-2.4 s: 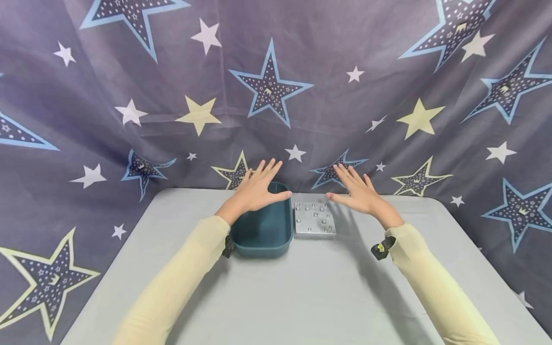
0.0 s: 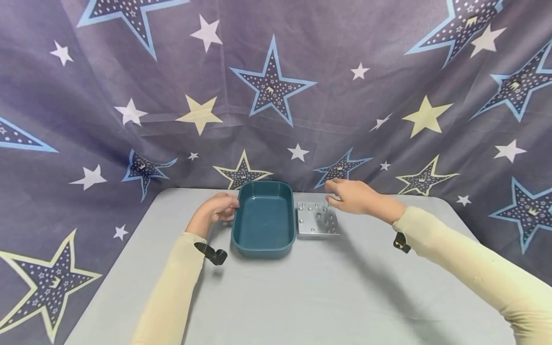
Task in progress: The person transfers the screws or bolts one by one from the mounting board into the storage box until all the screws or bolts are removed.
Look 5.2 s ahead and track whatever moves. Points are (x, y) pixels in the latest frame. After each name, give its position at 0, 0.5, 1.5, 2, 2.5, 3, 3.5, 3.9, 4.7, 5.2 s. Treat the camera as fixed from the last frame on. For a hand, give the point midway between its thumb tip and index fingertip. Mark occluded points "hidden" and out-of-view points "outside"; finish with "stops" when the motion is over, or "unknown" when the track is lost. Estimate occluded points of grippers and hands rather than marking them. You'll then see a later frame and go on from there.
right hand: (319, 196) (311, 205) (305, 225) stops

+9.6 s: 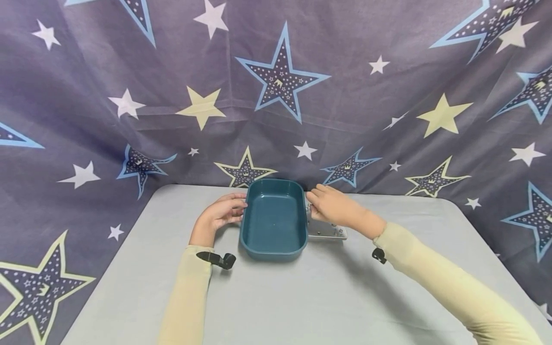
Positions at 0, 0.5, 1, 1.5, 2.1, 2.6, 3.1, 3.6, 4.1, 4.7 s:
right hand: (307, 205) (297, 189) (289, 181) (278, 179) (267, 186) (261, 191) (259, 194) (259, 198) (256, 203) (256, 204)

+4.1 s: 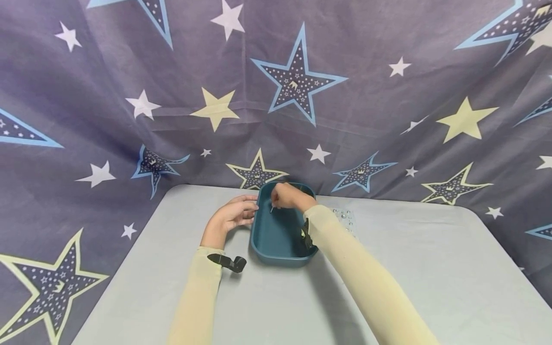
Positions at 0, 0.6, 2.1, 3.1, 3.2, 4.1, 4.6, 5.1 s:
right hand: (267, 205) (266, 206) (267, 207) (278, 193) (280, 193) (318, 213) (331, 222) (340, 230)

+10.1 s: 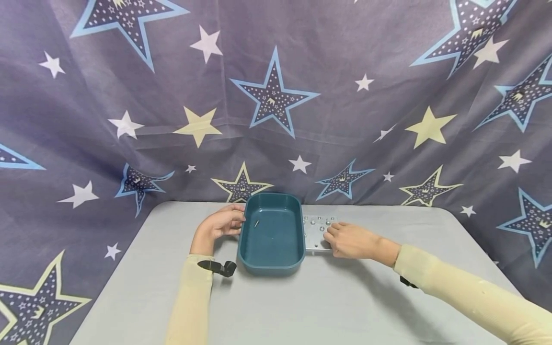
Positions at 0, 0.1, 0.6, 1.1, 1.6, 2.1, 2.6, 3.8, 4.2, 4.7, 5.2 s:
small silver bolt: hidden hidden hidden hidden hidden hidden (318, 216) (296, 193) (287, 191) (279, 201) (279, 204)
right hand: (327, 242) (326, 242) (325, 242) (324, 241) (325, 238) (322, 229) (315, 213) (294, 190) (286, 190) (278, 198) (279, 201)

